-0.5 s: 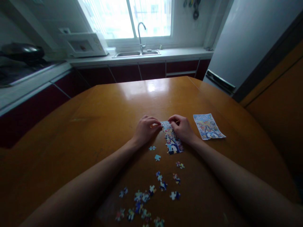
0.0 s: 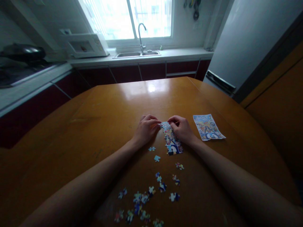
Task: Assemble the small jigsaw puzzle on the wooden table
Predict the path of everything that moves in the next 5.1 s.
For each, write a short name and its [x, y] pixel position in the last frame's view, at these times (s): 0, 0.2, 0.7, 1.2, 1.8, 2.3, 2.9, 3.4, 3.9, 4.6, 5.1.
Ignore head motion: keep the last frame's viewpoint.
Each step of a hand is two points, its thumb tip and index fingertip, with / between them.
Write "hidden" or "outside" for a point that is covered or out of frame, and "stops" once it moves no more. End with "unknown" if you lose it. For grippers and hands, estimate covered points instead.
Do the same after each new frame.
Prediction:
left hand: [160, 125]/[161, 124] [161, 126]/[162, 125] [161, 126]/[162, 126] [155, 122]/[160, 123] [156, 124]/[161, 126] [155, 125]/[161, 126] [156, 124]/[162, 126] [156, 124]/[162, 125] [154, 123]/[161, 122] [156, 123]/[162, 123] [158, 125]/[164, 125]
right hand: [171, 123]/[168, 123] [172, 123]/[167, 123] [172, 123]/[167, 124] [171, 123]/[166, 124] [168, 128]/[159, 126] [172, 125]/[163, 125] [171, 126]/[163, 128] [171, 126]/[163, 128] [174, 125]/[165, 123] [178, 121]/[172, 116] [177, 121]/[171, 118]

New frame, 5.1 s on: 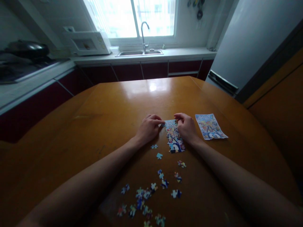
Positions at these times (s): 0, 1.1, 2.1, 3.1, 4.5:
light blue puzzle piece: [154, 146] [154, 146] [154, 150] [169, 122] [165, 127]
left hand: [160, 123]/[166, 124] [155, 121]/[161, 119] [155, 121]/[161, 119] [159, 122]/[162, 120] [163, 128]/[166, 129]
right hand: [179, 119]/[173, 117] [155, 146]/[157, 147] [159, 147]/[155, 148] [172, 121]/[170, 121] [175, 121]/[171, 121]

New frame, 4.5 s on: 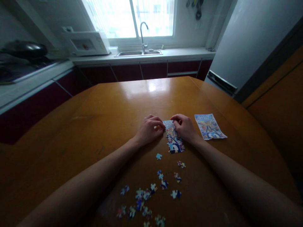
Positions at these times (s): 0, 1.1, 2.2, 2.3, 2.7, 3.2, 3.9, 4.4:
left hand: [162, 128]/[165, 130] [162, 124]/[163, 121] [163, 124]/[163, 121] [163, 124]/[163, 121] [162, 122]/[162, 120] [156, 124]/[164, 126] [156, 122]/[162, 122] [154, 121]/[161, 121]
right hand: [174, 121]/[170, 121] [169, 128]/[163, 129] [178, 120]/[172, 119] [178, 120]/[172, 119] [177, 121]/[171, 120] [170, 128]/[166, 132] [173, 124]/[167, 125] [177, 135]/[178, 138]

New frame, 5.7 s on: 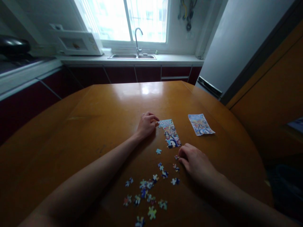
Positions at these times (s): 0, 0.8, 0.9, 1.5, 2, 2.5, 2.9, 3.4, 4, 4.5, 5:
yellow-green puzzle piece: [152, 212] [152, 212] [152, 212] [152, 212] [158, 168] [162, 135] [168, 118] [165, 121] [163, 125] [161, 122] [162, 125]
left hand: [154, 121]/[159, 122] [154, 121]/[159, 121] [154, 121]/[159, 121] [154, 121]/[160, 121] [154, 120]/[159, 121] [156, 119]/[160, 118] [159, 119]/[161, 119] [165, 126]/[166, 122] [164, 126]/[164, 125] [162, 123]/[162, 120] [163, 126]/[163, 125]
right hand: [181, 159]/[181, 160] [182, 151]/[180, 154] [182, 151]/[180, 154] [165, 188]/[161, 188] [145, 219]/[148, 212] [163, 135]/[162, 136] [168, 117]/[167, 117] [166, 121]/[166, 121] [173, 117]/[171, 116] [169, 120]/[166, 119] [171, 119]/[167, 119]

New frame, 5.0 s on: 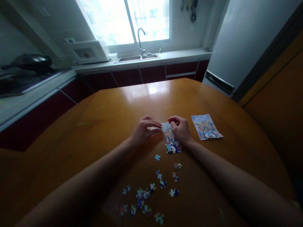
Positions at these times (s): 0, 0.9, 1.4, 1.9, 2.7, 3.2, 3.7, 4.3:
left hand: [162, 131]/[162, 129] [162, 134]/[163, 134] [162, 135]/[163, 134] [162, 135]/[162, 133] [161, 134]/[162, 132] [155, 128]/[161, 130] [156, 131]/[164, 133] [153, 131]/[160, 135]

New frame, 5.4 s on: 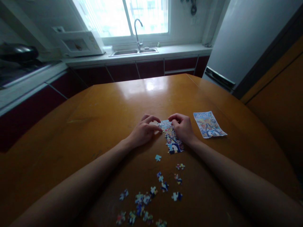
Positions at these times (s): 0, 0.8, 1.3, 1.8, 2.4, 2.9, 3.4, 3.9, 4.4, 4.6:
pink and yellow puzzle piece: [180, 166] [180, 166] [180, 166] [178, 167] [170, 144] [165, 130] [165, 133] stops
left hand: [155, 129]/[164, 133] [157, 129]/[165, 132] [157, 129]/[165, 132] [154, 128]/[163, 128] [155, 128]/[163, 129] [162, 135]/[163, 132] stops
right hand: [173, 121]/[168, 121] [173, 121]/[168, 121] [172, 119]/[167, 119] [182, 163]/[179, 165] [182, 168]/[181, 173] [169, 130]/[166, 131] [172, 131]/[167, 133] [171, 133]/[164, 136] stops

